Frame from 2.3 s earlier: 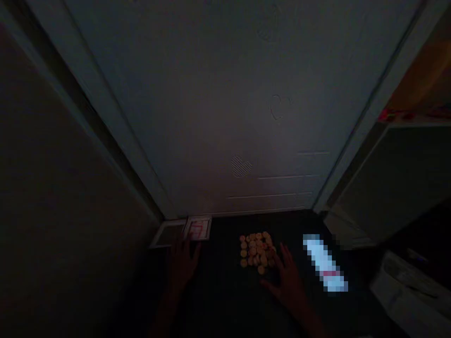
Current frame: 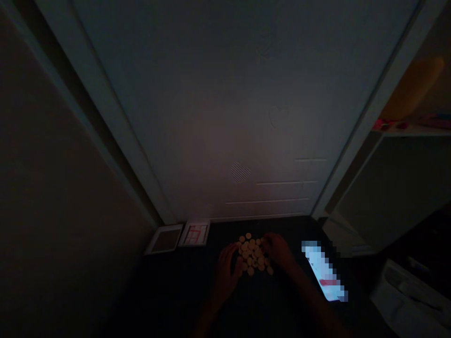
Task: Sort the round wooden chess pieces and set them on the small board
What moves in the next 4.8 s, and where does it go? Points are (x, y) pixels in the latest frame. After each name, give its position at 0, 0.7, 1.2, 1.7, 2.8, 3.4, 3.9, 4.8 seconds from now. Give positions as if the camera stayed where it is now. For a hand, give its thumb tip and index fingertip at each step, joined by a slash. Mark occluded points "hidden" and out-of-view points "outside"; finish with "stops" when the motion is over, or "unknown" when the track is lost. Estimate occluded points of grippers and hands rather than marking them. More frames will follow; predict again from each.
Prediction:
round wooden piece with dark character: hidden hidden hidden hidden (260, 278) (260, 278) (260, 278) (257, 265)
left hand: (238, 260)/(239, 247) (246, 249)/(248, 247) (247, 249)/(249, 246) (228, 252)/(231, 251) (239, 258)/(242, 253) (255, 281)/(259, 268) (257, 256)/(262, 252) (250, 269)/(244, 241)
right hand: (264, 240)/(263, 241) (275, 242)/(272, 238) (271, 255)/(266, 252) (255, 247)/(254, 247) (263, 252)/(259, 250) (265, 263)/(263, 262) (287, 266)/(284, 261) (262, 262)/(265, 234)

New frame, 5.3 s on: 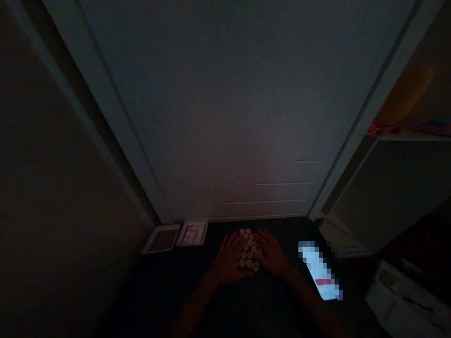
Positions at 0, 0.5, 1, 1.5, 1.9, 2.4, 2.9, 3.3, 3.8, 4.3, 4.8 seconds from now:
pile of round wooden chess pieces: (248, 249) (253, 253) (244, 250) (241, 244) (236, 244) stops
left hand: (251, 278)/(248, 240) (252, 245)/(256, 236) (246, 274)/(244, 239) (242, 263)/(242, 234) (237, 258)/(238, 236) (236, 260)/(236, 238) (236, 260)/(236, 236) (235, 260)/(235, 237) (226, 258)/(227, 239) (221, 279)/(220, 258) (223, 280)/(226, 260)
right hand: (255, 256)/(255, 236) (254, 269)/(259, 238) (249, 258)/(249, 236) (245, 256)/(244, 234) (240, 254)/(239, 234) (240, 254)/(238, 236) (239, 253)/(237, 235) (238, 251)/(236, 235) (247, 249)/(245, 233) (249, 278)/(246, 258) (250, 276)/(246, 258)

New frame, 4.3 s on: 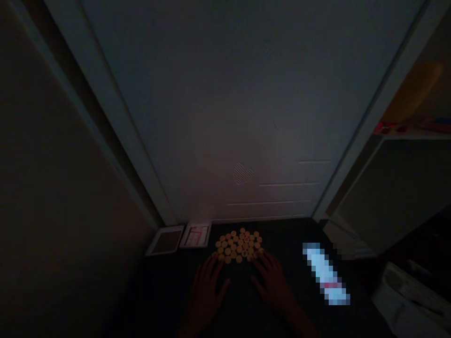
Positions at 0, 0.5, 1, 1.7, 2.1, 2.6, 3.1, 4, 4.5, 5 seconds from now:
round wooden piece with dark character: hidden hidden hidden hidden hidden (242, 273) (247, 278) (277, 261) hidden hidden
left hand: (225, 281)/(224, 260) (227, 282)/(230, 262) (235, 285)/(239, 265) (238, 279)/(240, 260) (244, 270)/(245, 254) (236, 293)/(242, 273) (229, 278)/(233, 263) (253, 281)/(255, 261) (244, 277)/(244, 258) (230, 277)/(227, 259)
right hand: (254, 280)/(250, 260) (255, 278)/(250, 260) (255, 278)/(251, 259) (255, 277)/(251, 259) (256, 275)/(255, 257) (258, 279)/(251, 266) (255, 290)/(246, 276) (282, 274)/(277, 261) stops

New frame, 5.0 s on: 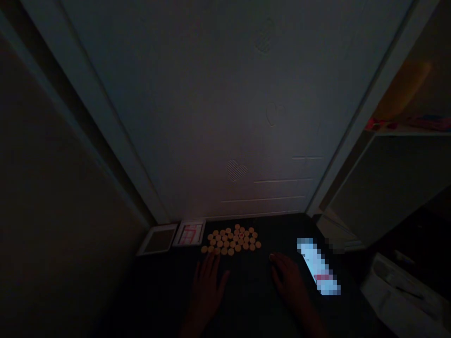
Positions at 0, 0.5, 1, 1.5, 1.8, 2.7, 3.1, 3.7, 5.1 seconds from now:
round wooden chess piece: hidden hidden hidden hidden (255, 235) (264, 248) (269, 250) hidden hidden
left hand: (224, 274)/(221, 257) (216, 266)/(213, 251) (216, 270)/(214, 254) stops
right hand: (275, 270)/(271, 257) (275, 269)/(271, 257) (269, 266)/(265, 252) (260, 249)/(256, 243) (259, 239)/(254, 236) (265, 250)/(259, 247) (270, 250)/(267, 246) (283, 254)/(281, 253) (272, 264)/(268, 256)

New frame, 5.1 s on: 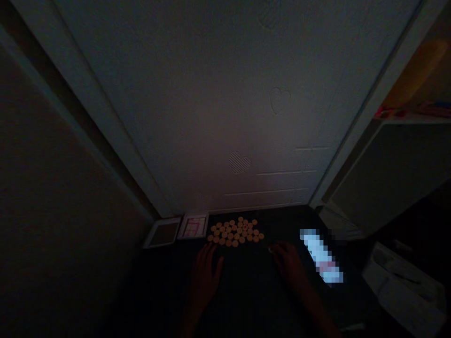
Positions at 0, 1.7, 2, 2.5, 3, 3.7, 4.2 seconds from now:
round wooden piece with red character: hidden hidden hidden (245, 223) (267, 221) (268, 231) (278, 236)
right hand: (275, 254)/(271, 247) (251, 231)/(246, 229) (248, 225)/(247, 226) (247, 225)/(245, 224) (267, 223)/(266, 217) (267, 229)/(265, 228) (280, 236)/(277, 231)

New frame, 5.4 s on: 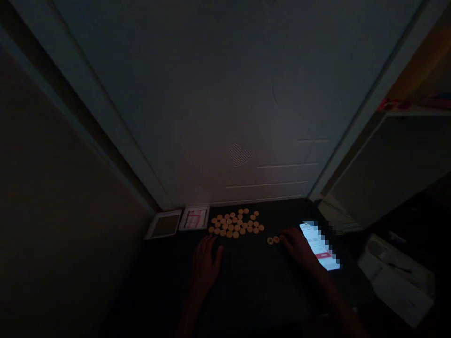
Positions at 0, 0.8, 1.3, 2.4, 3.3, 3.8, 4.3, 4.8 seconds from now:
left hand: (220, 248)/(218, 239) (220, 249)/(217, 238) (220, 249)/(217, 238) (266, 231)/(267, 218) (256, 223)/(255, 214) (263, 226)/(266, 223) (257, 218)/(259, 213) (243, 223)/(244, 223)
right hand: (282, 238)/(280, 234) (276, 249)/(271, 242) (274, 248)/(268, 240) (287, 262)/(281, 256) (287, 260)/(282, 255) stops

